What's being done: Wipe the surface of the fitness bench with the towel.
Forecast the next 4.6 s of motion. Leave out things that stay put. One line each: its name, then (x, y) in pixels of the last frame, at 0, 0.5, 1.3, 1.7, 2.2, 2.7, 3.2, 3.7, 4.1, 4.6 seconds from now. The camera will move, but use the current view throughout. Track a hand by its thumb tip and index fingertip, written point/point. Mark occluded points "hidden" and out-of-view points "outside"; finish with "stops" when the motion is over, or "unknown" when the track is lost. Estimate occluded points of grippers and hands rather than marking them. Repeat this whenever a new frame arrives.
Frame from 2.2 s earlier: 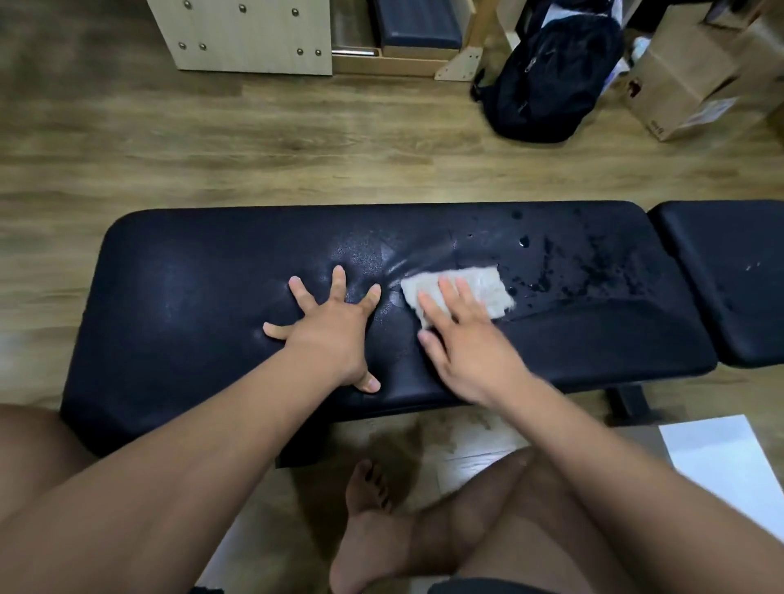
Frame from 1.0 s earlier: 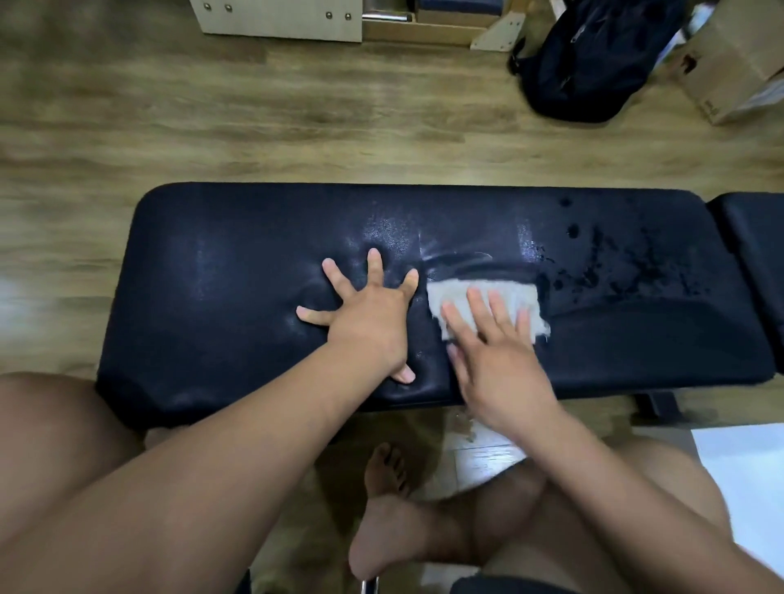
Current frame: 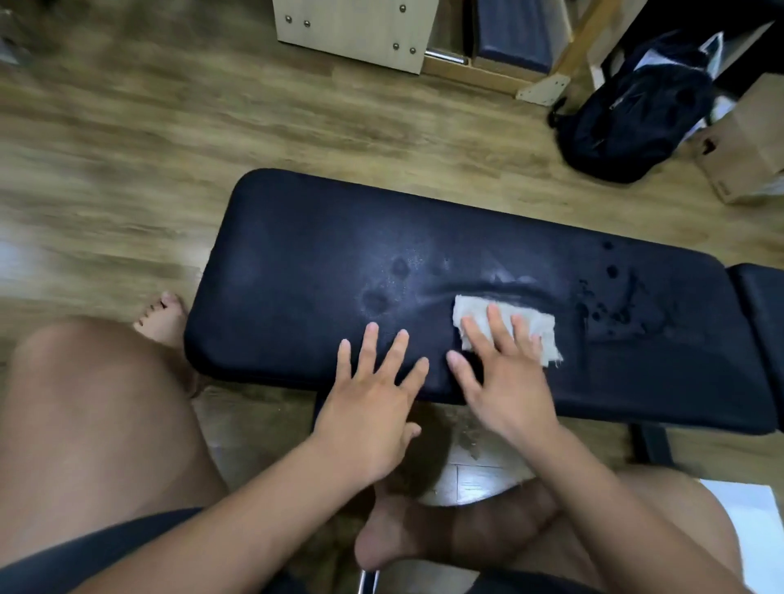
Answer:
small white towel: (506, 328) (484, 227) (441, 207) (397, 312) (630, 367) (614, 363) (682, 371) (740, 376) (640, 354) (783, 356)
left hand: (420, 414)/(426, 345) (393, 388)/(391, 328) (375, 382)/(364, 342) (371, 323)/(364, 312) (416, 392)/(413, 348) (524, 388)/(536, 321) (517, 390)/(530, 330) (513, 392)/(527, 331) (520, 393)/(527, 299) (515, 398)/(510, 301)
right hand: (453, 351)/(466, 314) (437, 250)/(451, 230) (394, 211)/(408, 199) (354, 369)/(356, 323) (579, 372)/(587, 353) (591, 388)/(584, 361) (639, 366)/(628, 356) (716, 382)/(707, 363) (584, 373)/(573, 355) (751, 339)/(737, 346)

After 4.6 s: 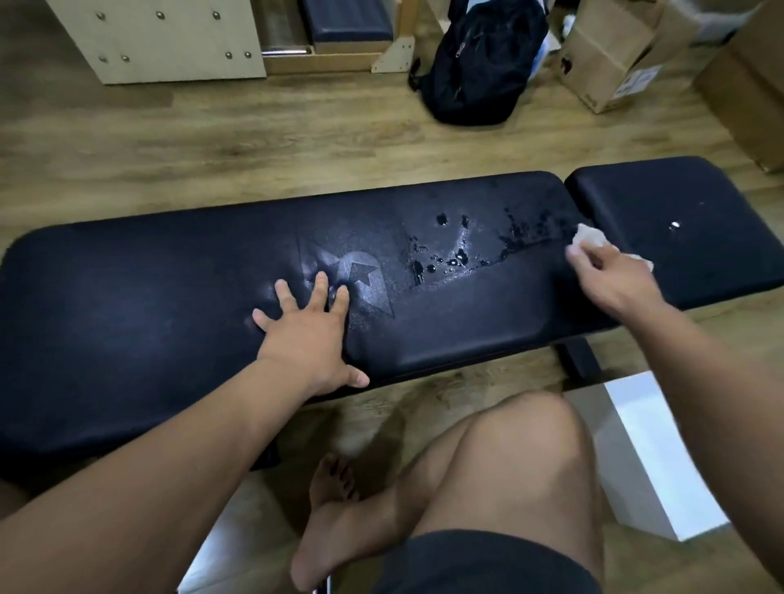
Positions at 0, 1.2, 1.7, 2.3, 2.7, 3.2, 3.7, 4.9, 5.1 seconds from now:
small white towel: (605, 249) (480, 254) (382, 279) (493, 235) (496, 239) (357, 258) (524, 195) (474, 186) (567, 202)
left hand: (367, 377)/(341, 283) (368, 375)/(340, 281) (357, 357)/(312, 262) (365, 377)/(331, 281) (366, 378)/(329, 279) (368, 379)/(331, 283) (369, 378)/(335, 278) (367, 379)/(335, 282) (366, 381)/(339, 287)
right hand: (571, 243)/(574, 252) (473, 283)/(462, 253) (363, 329)/(349, 291) (448, 252)/(447, 251) (502, 259)/(488, 236) (349, 304)/(327, 276) (460, 203)/(471, 203) (468, 202)/(468, 194) (533, 202)/(536, 206)

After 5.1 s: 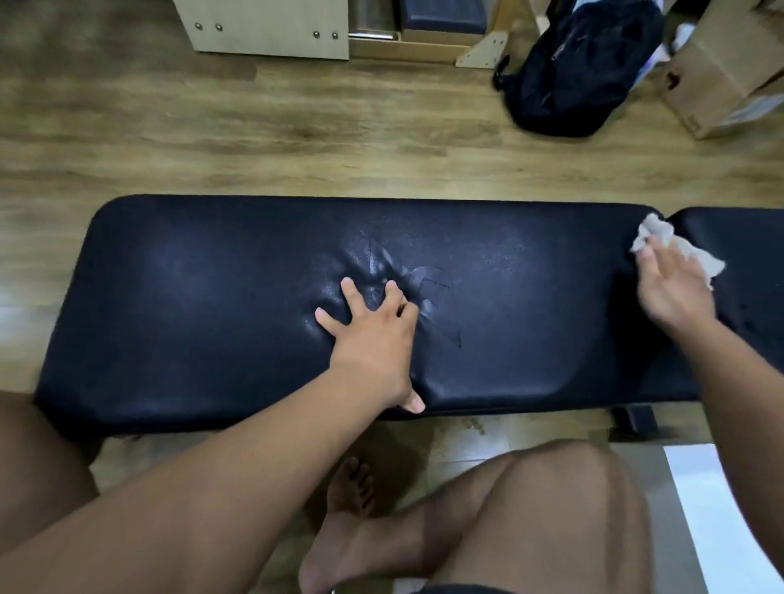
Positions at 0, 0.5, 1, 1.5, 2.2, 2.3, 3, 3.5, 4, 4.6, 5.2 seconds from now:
small white towel: (676, 247) (493, 267) (359, 319) (600, 317) (558, 355) (664, 350) (536, 372) (500, 344) (658, 342) (446, 363) (441, 385)
left hand: (419, 407)/(404, 300) (401, 446)/(390, 356) (352, 497)/(363, 422) (316, 477)/(329, 401) (286, 436)/(280, 372) (302, 434)/(296, 369) (338, 445)/(330, 357) (365, 461)/(335, 357) (360, 458)/(334, 358) (327, 462)/(322, 369) (240, 437)/(207, 355)
right hand: (635, 242)/(634, 244) (483, 268)/(470, 260) (290, 366)/(300, 337) (559, 322)/(560, 308) (533, 385)/(546, 346) (614, 360)/(625, 335) (513, 413)/(523, 369) (435, 366)/(458, 330) (613, 347)/(622, 328) (457, 421)/(445, 363) (408, 411)/(416, 375)

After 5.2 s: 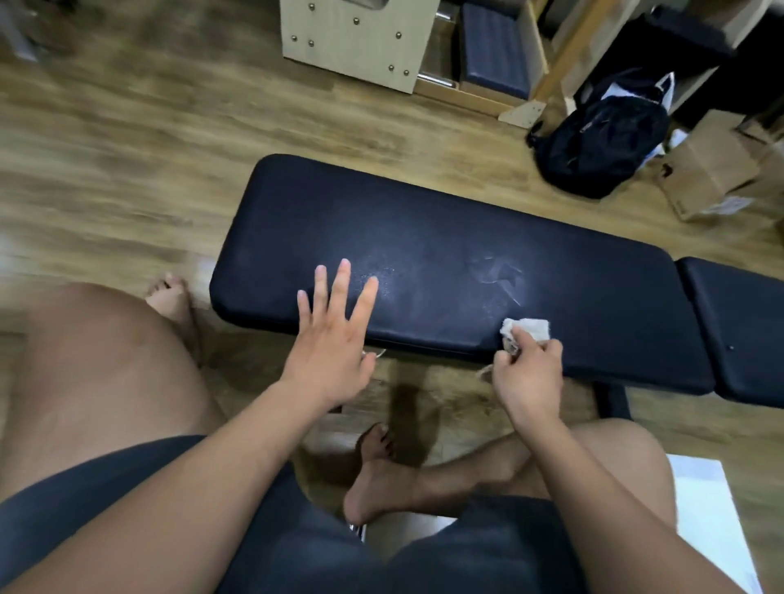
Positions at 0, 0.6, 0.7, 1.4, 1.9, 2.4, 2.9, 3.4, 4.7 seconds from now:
small white towel: (524, 334) (290, 279) (358, 290) (250, 276) (253, 177) (225, 228) (239, 205) (328, 157) (539, 210)
left hand: (370, 345)/(367, 274) (321, 357)/(298, 274) (326, 362)/(310, 293) (239, 330)/(223, 308) (219, 342)/(192, 300) (246, 316)/(231, 277) (295, 314)/(263, 292) (320, 278)/(293, 257) (476, 304)/(502, 235)
right hand: (497, 350)/(500, 328) (317, 319)/(297, 293) (377, 324)/(355, 300) (259, 315)/(231, 290) (267, 186)/(247, 183) (228, 244)/(216, 234) (266, 199)/(247, 184) (348, 161)/(349, 170) (540, 205)/(549, 219)

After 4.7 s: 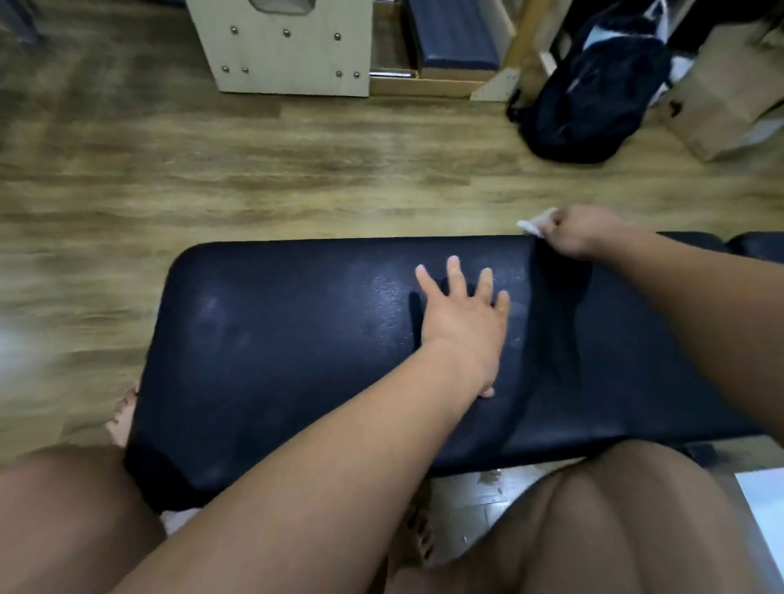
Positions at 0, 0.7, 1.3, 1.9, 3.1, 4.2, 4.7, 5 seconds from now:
small white towel: (539, 223) (658, 225) (514, 226) (154, 269) (217, 460) (595, 425) (555, 418) (724, 413)
left hand: (485, 389)/(500, 282) (466, 391)/(509, 286) (474, 381)/(511, 286) (131, 370)/(130, 363) (77, 393)/(83, 391) (444, 472)/(444, 418) (611, 435)/(595, 391) (594, 455)/(567, 392)
right hand: (540, 219)/(555, 230) (675, 219)/(675, 231) (516, 224)/(521, 238) (155, 281)/(173, 280) (215, 520)/(237, 506) (596, 454)/(593, 412) (569, 460)/(568, 422) (723, 442)/(720, 404)

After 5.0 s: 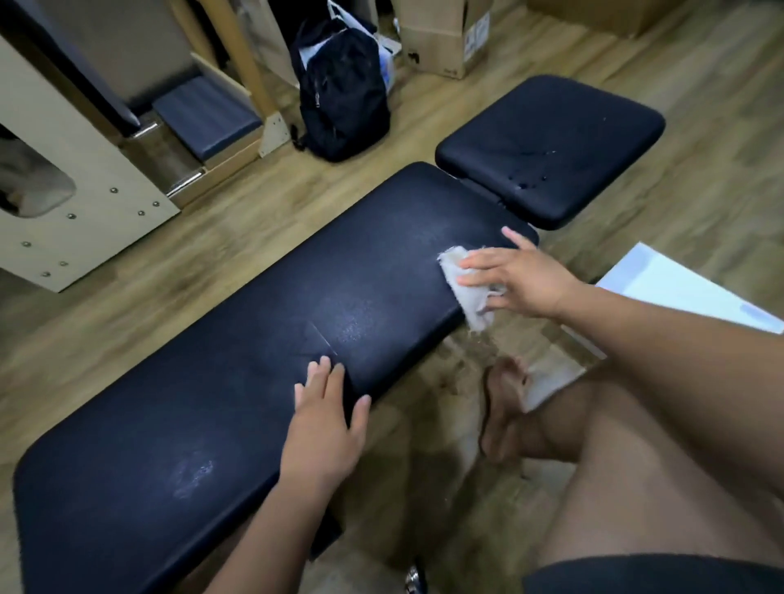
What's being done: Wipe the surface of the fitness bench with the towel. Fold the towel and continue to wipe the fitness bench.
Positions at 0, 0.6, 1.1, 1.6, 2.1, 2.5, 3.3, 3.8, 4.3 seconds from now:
small white towel: (470, 285) (494, 211) (520, 221) (513, 214) (459, 207) (405, 157) (430, 175) (454, 190) (473, 364)
left hand: (364, 389)/(336, 357) (376, 384)/(336, 361) (378, 384)/(339, 375) (419, 325)/(375, 308) (440, 299)/(375, 249) (438, 303)/(372, 248) (440, 302)/(370, 246) (443, 299)/(373, 247) (414, 324)/(418, 334)
right hand: (483, 305)/(464, 282) (500, 209)/(503, 204) (529, 212)/(537, 229) (520, 210)/(522, 216) (463, 227)/(447, 209) (401, 164)/(405, 171) (442, 175)/(439, 169) (454, 210)/(443, 206) (458, 348)/(449, 346)

